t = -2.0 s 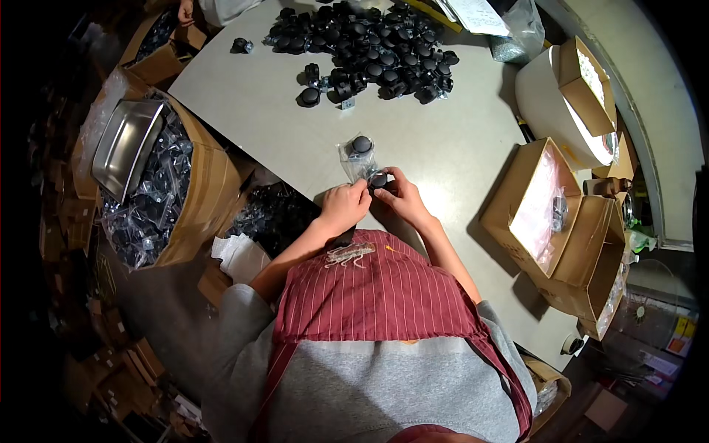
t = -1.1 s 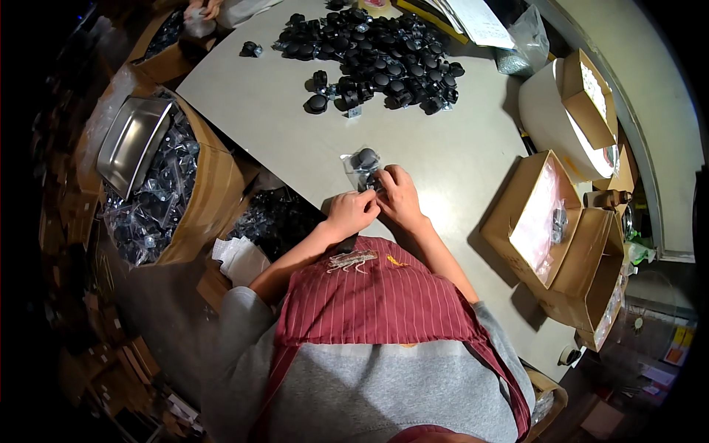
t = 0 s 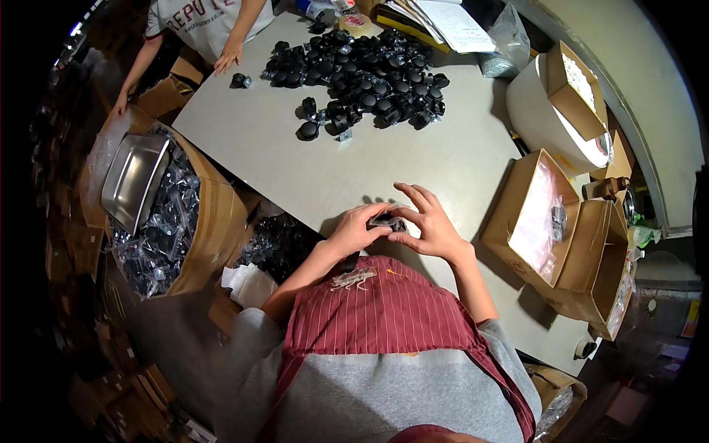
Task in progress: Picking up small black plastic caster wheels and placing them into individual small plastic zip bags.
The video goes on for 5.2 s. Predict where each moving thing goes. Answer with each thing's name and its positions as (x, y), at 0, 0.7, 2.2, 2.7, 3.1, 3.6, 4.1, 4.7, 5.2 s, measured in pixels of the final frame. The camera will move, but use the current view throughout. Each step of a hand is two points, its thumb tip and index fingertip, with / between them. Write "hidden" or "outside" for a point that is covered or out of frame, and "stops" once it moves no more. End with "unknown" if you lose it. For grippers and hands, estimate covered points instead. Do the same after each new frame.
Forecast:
small clear zip bag: hidden hidden hidden hidden (555, 231) (423, 192) (395, 195) (395, 239) (399, 232)
left hand: (390, 233)/(388, 202) (378, 210)/(377, 206) (347, 193)/(347, 188) (348, 201)/(347, 189) (357, 205)/(355, 194) (401, 198)/(405, 188) (390, 216)/(408, 193) (401, 215)/(385, 219) (400, 217)/(397, 235)
right hand: (404, 223)/(396, 210) (405, 222)/(408, 215) (576, 231)/(575, 227) (539, 233)/(563, 237) (559, 242)/(561, 233) (441, 198)/(445, 184) (413, 206)/(411, 207) (390, 230)/(398, 234) (404, 221)/(406, 237)

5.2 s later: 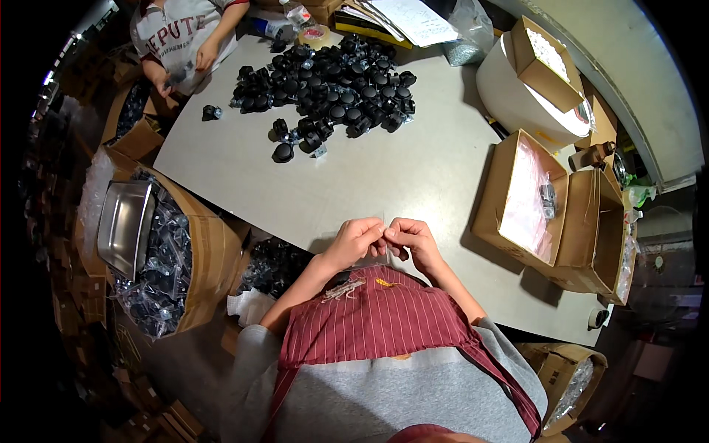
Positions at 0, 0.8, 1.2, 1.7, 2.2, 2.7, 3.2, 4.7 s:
small clear zip bag: (385, 239) (352, 198) (308, 173) (348, 189) (354, 194) (345, 195) (362, 190) (348, 196)
black caster wheel: hidden (390, 121) (387, 126) (386, 210) (385, 219) (380, 223) (385, 215) (347, 193)
left hand: (383, 225)/(384, 243) (344, 204)/(337, 200) (325, 195)/(320, 190) (357, 216)/(359, 210) (368, 226)/(371, 198) (367, 222)/(373, 198) (371, 222)/(377, 198) (367, 226)/(371, 198)
right hand: (388, 228)/(393, 244) (383, 191)/(375, 178) (382, 133)/(391, 116) (391, 212)/(389, 205) (387, 222)/(388, 199) (379, 229)/(378, 207) (383, 215)/(384, 206) (358, 197)/(369, 189)

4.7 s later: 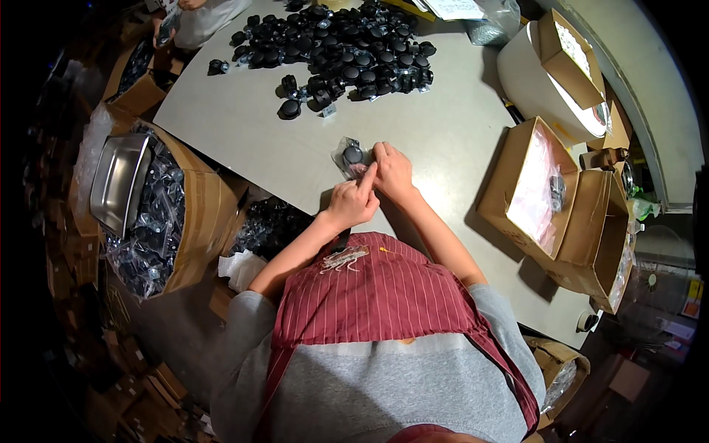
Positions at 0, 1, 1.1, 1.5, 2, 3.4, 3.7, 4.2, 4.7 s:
small clear zip bag: (353, 159) (340, 153) (343, 154) (349, 165) (350, 164) (351, 167) (354, 166) (362, 166) (382, 186)
black caster wheel: (353, 155) (335, 144) (338, 148) (348, 163) (347, 163) (350, 166) (352, 164) (362, 157) (382, 188)
black caster wheel: hidden (383, 161) (385, 172) (384, 177) (395, 167) (373, 185) (372, 183) (369, 177) (388, 185)
left hand: (370, 193)/(378, 164) (344, 181)/(339, 184) (354, 180)/(348, 184) (370, 191)/(361, 194) (364, 189)/(357, 189) (365, 195)/(360, 199) stops
right hand: (363, 161)/(376, 155) (385, 159)/(382, 155) (391, 178)/(386, 166) (384, 181)/(387, 167) (401, 166)/(397, 158) (380, 194)/(376, 181) (378, 185)/(383, 181) (373, 198)/(381, 192) (390, 183)/(401, 188)

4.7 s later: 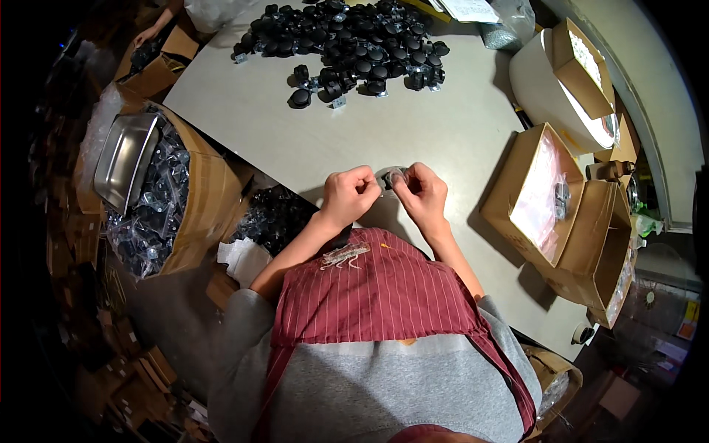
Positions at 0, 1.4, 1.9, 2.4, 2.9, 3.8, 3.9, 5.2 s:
small clear zip bag: (389, 179) (391, 172) (399, 163) (401, 163) (394, 158) (386, 174) (385, 172) (378, 193)
black caster wheel: (389, 179) (381, 183) (381, 170) (386, 171) (377, 171) (381, 188) (379, 188) (375, 201)
black caster wheel: (394, 178) (391, 170) (407, 168) (415, 170) (399, 165) (389, 172) (388, 170) (381, 195)
left hand: (371, 182)/(366, 188) (388, 186)/(392, 170) (392, 184)/(393, 161) (393, 182)/(391, 151) (392, 185)/(394, 154) (393, 183)/(396, 156) (390, 181)/(393, 154) (373, 172)/(377, 170)
right hand: (396, 177)/(408, 182) (414, 162)/(416, 157) (411, 162)/(411, 157) (419, 166)/(416, 159) (415, 164)/(414, 150) (408, 178)/(413, 167) (408, 181)/(414, 169) (393, 184)/(398, 179)

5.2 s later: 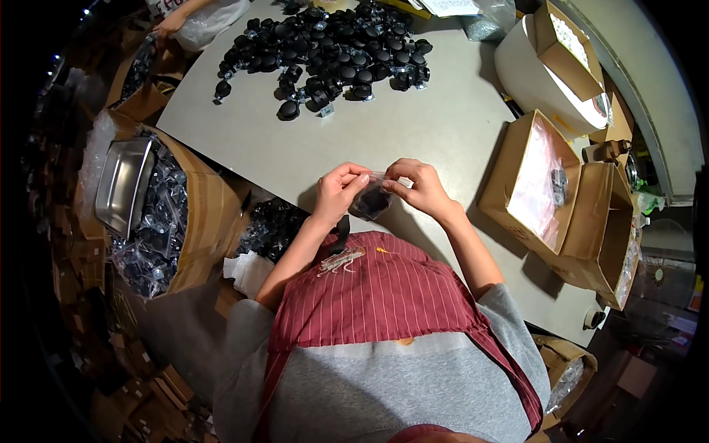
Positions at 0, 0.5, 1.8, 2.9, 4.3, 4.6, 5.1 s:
small clear zip bag: (372, 196) (374, 194) (628, 201) hidden hidden hidden hidden
black caster wheel: (370, 205) (372, 203) (628, 201) hidden hidden hidden hidden
black caster wheel: (376, 198) (378, 198) (625, 207) hidden hidden hidden hidden
small clear zip bag: hidden hidden hidden (547, 192) (424, 179) (412, 169) (417, 189)
small clear zip bag: hidden hidden hidden hidden (503, 178) (538, 214) (552, 222)
left hand: (365, 176)/(369, 173) (365, 172)/(362, 171) (342, 169)/(343, 169) (384, 174)/(380, 154) (427, 166)/(431, 168) (411, 166)/(421, 163) (413, 192)/(419, 191)
right hand: (386, 186)/(390, 181) (383, 184)/(387, 176) (614, 218)/(614, 213) (547, 192)/(567, 172) (519, 189)/(522, 177) (544, 221)/(552, 215) (434, 195)/(437, 186)

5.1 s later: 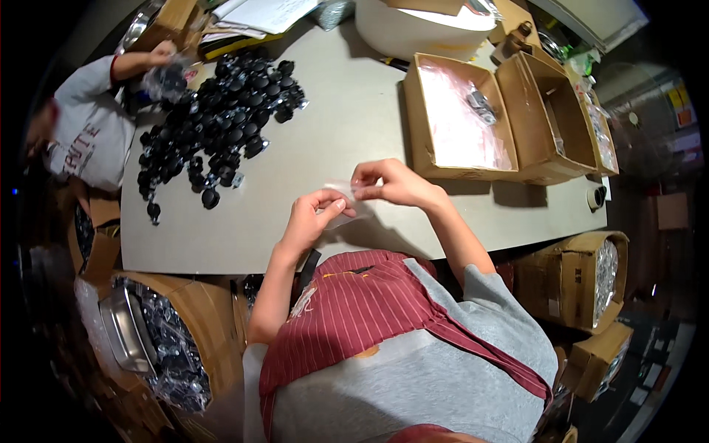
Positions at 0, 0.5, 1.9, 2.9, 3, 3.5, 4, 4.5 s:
small clear zip bag: (342, 202) (322, 198) (264, 198) (253, 191) (263, 180) (277, 184) (252, 212) (275, 210)
black caster wheel: hidden hidden (245, 148) (262, 155) (267, 157) (272, 149) stops
black caster wheel: hidden hidden hidden (271, 130) (274, 135) (290, 143) stops
black caster wheel: hidden hidden (269, 113) (294, 96) (295, 96) (317, 120) stops
left hand: (340, 206)/(347, 201) (293, 196)/(290, 194) (287, 214)/(278, 206) (253, 201)/(252, 198) (255, 187)/(254, 185) (266, 186)/(265, 179) (268, 215)/(258, 202) (269, 212)/(247, 210)
right hand: (359, 198)/(358, 187) (352, 194)/(357, 197) (295, 196)/(283, 191) (264, 139)/(256, 117) (273, 146)/(262, 123) (303, 176)/(293, 146) (279, 210)/(272, 199) (305, 230)/(280, 189)

